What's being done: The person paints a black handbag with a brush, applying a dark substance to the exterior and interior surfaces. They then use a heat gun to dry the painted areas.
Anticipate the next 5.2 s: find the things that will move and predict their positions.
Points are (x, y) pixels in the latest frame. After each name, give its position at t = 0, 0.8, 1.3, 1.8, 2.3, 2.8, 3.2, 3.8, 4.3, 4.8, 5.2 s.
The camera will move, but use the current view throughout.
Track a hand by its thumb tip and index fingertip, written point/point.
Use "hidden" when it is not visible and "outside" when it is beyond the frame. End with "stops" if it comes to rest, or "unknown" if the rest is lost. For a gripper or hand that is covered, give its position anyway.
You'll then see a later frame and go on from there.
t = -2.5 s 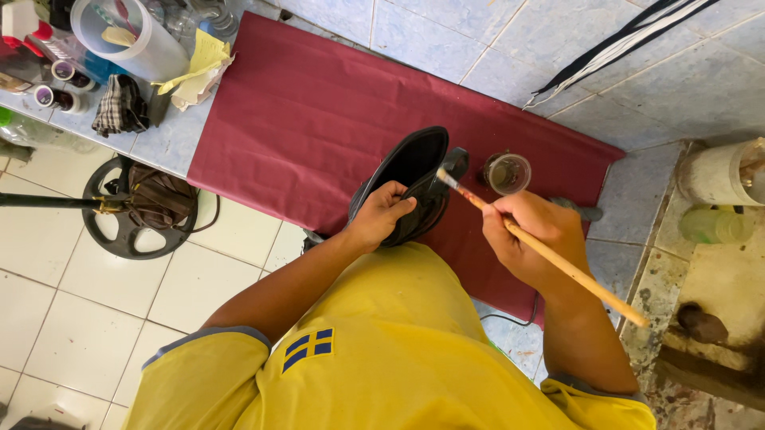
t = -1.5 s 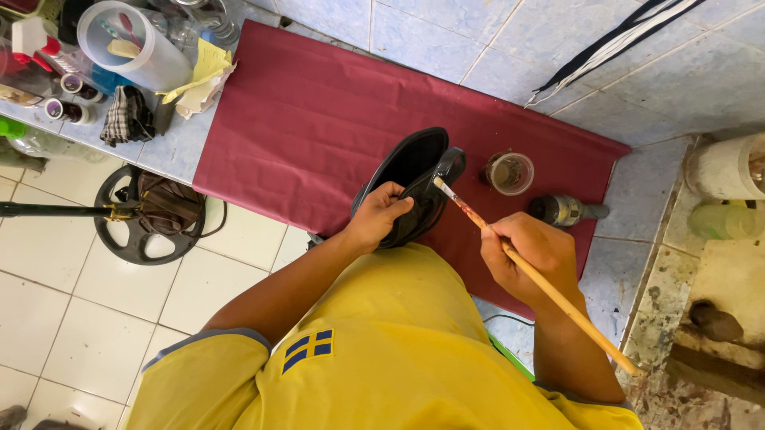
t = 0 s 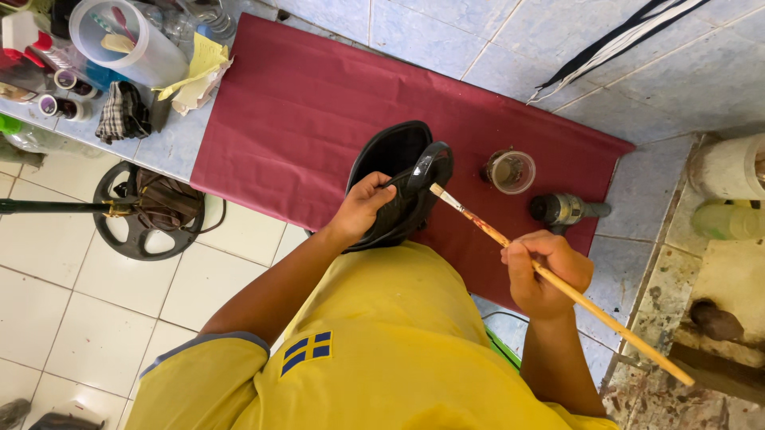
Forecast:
black leather handbag: (400, 185) (388, 182) (373, 168) (372, 171) (370, 174) (376, 176) (380, 176) (384, 177) (404, 178) (404, 179) (404, 187)
long wooden paintbrush: (558, 282) (596, 278) (552, 297) (538, 292) (528, 311) (525, 323) (530, 314) (557, 310) (589, 302) (604, 325) (606, 294)
left hand: (391, 187)/(394, 186) (376, 189)/(380, 193) (308, 164)/(326, 150) (304, 166)/(321, 156) (306, 169)/(325, 161) (311, 173)/(335, 157) (314, 174)/(337, 161) (322, 178)/(340, 167) (345, 191)/(353, 190) (349, 192)/(358, 190) (375, 213)/(384, 216)
right hand: (513, 239)/(519, 253) (572, 250)/(575, 257) (535, 290)/(537, 274) (499, 271)/(500, 264) (508, 301)/(510, 298) (505, 307)/(506, 297) (506, 288)/(507, 287) (539, 280)/(518, 294) (578, 288)/(584, 292) (606, 315)/(614, 329) (708, 317)/(683, 325)

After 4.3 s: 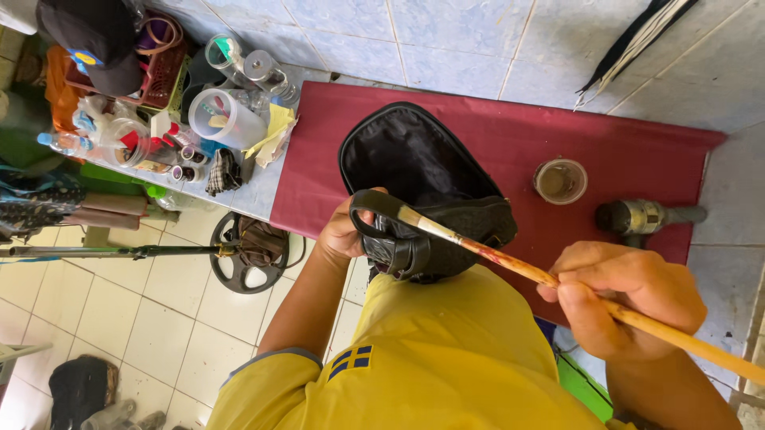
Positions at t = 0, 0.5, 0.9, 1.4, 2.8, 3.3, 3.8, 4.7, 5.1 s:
black leather handbag: (424, 197) (424, 197) (418, 203) (429, 208) (417, 198) (407, 194) stops
long wooden paintbrush: (580, 293) (583, 313) (609, 290) (683, 292) (533, 313) (516, 299) (519, 309) (512, 302) (513, 305)
left hand: (371, 213)/(380, 212) (375, 213)/(384, 211) (393, 228)/(405, 231) (413, 240)/(424, 245) (405, 213)/(416, 217) (394, 200)/(404, 204) stops
right hand: (565, 278)/(577, 284) (583, 301)/(600, 317) (716, 303)/(713, 320) outside (567, 344)/(582, 339) (522, 304)/(539, 304) (518, 297)/(529, 301) (510, 293)/(520, 287) (507, 292)/(518, 286)

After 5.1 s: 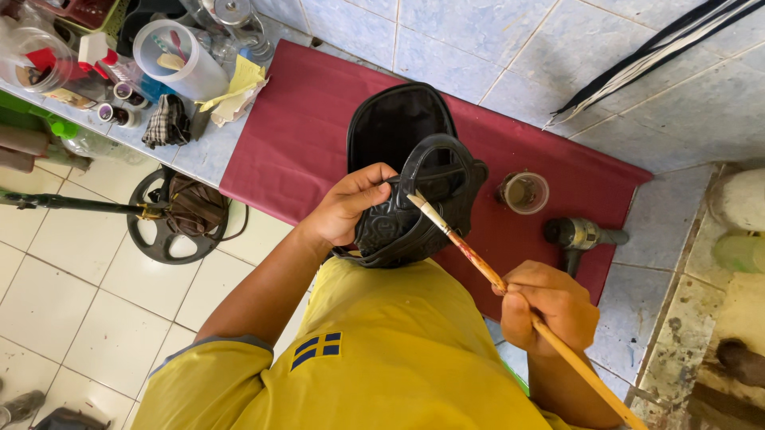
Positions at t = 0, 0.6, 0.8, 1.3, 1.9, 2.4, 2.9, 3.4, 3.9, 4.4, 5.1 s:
black leather handbag: (410, 179) (413, 183) (416, 185) (420, 185) (379, 162) (383, 182) (386, 183) (385, 186) (389, 185) (392, 186) (382, 190)
long wooden paintbrush: (524, 311) (512, 309) (523, 307) (524, 309) (616, 256) (562, 231) (537, 236) stops
paint-stained heat gun: (577, 234) (577, 234) (577, 234) (577, 234) (577, 234) (577, 234) (577, 234) (574, 234) (715, 293) (569, 266) (486, 297)
left hand: (389, 187)/(399, 190) (410, 190)/(414, 195) (412, 192)/(416, 197) (413, 193)/(417, 198) (366, 164)/(370, 161) (403, 201)/(402, 196) (395, 207)/(393, 200) (392, 212)/(388, 203) (400, 213)/(397, 208) (402, 215)/(399, 210) (389, 223)/(386, 221)
right hand: (512, 296)/(518, 291) (510, 319)/(518, 312) (524, 314)/(533, 309) (519, 294)/(523, 301) (595, 227)/(591, 234) (545, 216)/(552, 217) (551, 265)/(564, 261) (549, 268)/(571, 270) (647, 318)/(658, 325) (516, 326)/(515, 334) (529, 321)/(514, 312)

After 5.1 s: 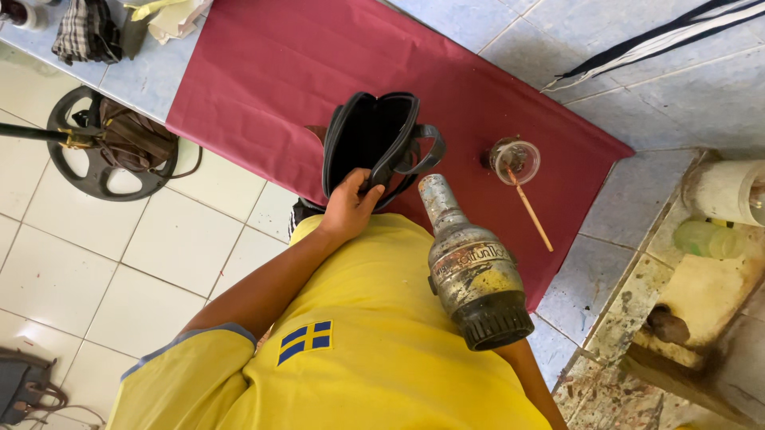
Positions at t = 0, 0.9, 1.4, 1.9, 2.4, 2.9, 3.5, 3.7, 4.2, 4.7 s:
black leather handbag: (375, 148) (378, 147) (352, 145) (347, 146) (340, 147) (338, 145) (340, 145) (342, 144) (351, 143) (354, 145)
paint-stained heat gun: (473, 270) (478, 262) (429, 248) (416, 251) (406, 252) (398, 249) (403, 251) (403, 255) (406, 263) (468, 270)
left hand: (380, 187)/(377, 184) (380, 183)/(377, 183) (352, 165)/(354, 161) (347, 166)/(347, 163) (351, 188)/(349, 182) (349, 184)/(353, 185) (352, 186)/(353, 185) (356, 186)/(357, 180) (362, 182)/(364, 176) (365, 187)/(365, 174)
right hand: (507, 290)/(492, 280) (466, 294)/(471, 273) (423, 281)/(436, 261) (407, 277)/(419, 254) (406, 274)/(416, 252) (399, 274)/(406, 248) (402, 275)/(412, 254) (405, 276)/(411, 254) (416, 282)/(418, 256) (445, 296)/(444, 281)

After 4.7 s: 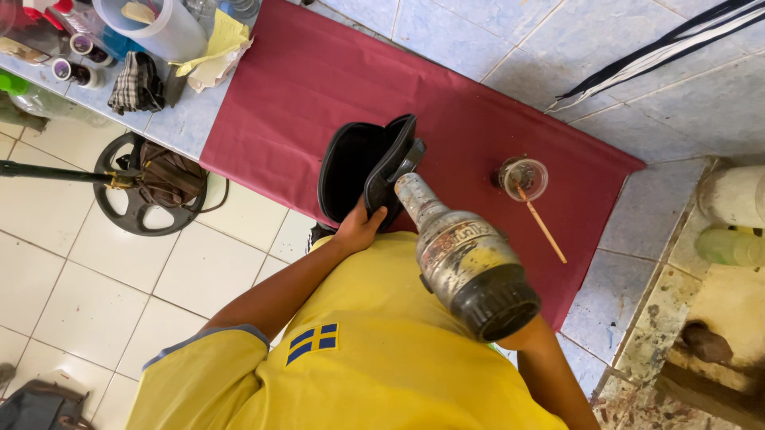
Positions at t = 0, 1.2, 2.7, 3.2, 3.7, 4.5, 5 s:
black leather handbag: (368, 170) (388, 186) (383, 186) (375, 177) stops
paint-stained heat gun: (467, 259) (549, 215) (508, 196) (501, 192) (487, 173) (478, 176) (474, 174)
left hand: (380, 208)/(379, 196) (371, 217)/(377, 207) (358, 203)/(356, 198) (347, 209)/(346, 208) (346, 215)/(349, 198) (342, 214)/(331, 195) (342, 222)/(347, 210)
right hand: (458, 302)/(456, 289) (559, 278)/(514, 268) (514, 241)/(480, 237) (506, 235)/(473, 231) (489, 216)/(458, 213) (482, 216)/(452, 215) (478, 213)/(447, 214)

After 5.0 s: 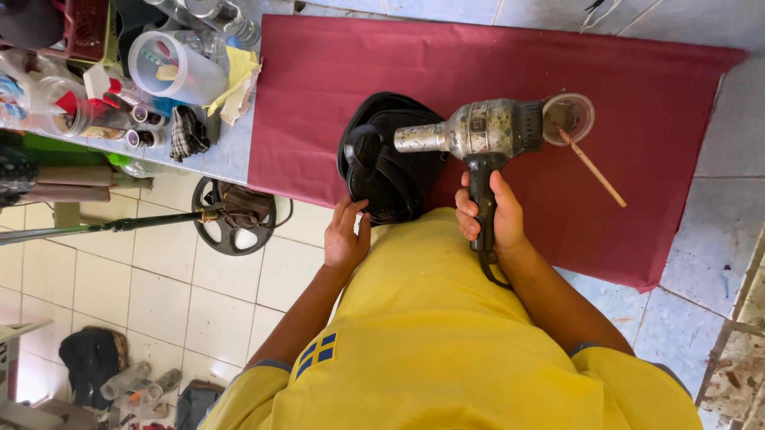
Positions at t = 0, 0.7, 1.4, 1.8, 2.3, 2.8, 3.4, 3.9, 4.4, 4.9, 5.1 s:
black leather handbag: (388, 160) (393, 162) (396, 174) (387, 169) (381, 158) (384, 151) stops
paint-stained heat gun: (484, 131) (500, 105) (488, 152) (482, 196) (403, 231) (395, 230) (395, 230) (394, 231) (392, 235) (404, 232) (404, 236)
left hand: (366, 214)/(367, 202) (373, 215)/(374, 205) (382, 204)/(385, 198) (376, 196)/(377, 188) (370, 193)/(365, 187) (364, 187)/(347, 187) (363, 189)/(347, 188) (359, 196)/(345, 187) stops
right hand: (499, 172)/(466, 181) (510, 163)/(476, 169) (504, 229)/(482, 212) (486, 266)/(483, 263) (425, 267)/(426, 241) (426, 268)/(427, 238) (428, 267)/(426, 237) (425, 267)/(423, 239) (418, 268)/(427, 245) (433, 265)/(444, 247) (436, 270)/(442, 250)

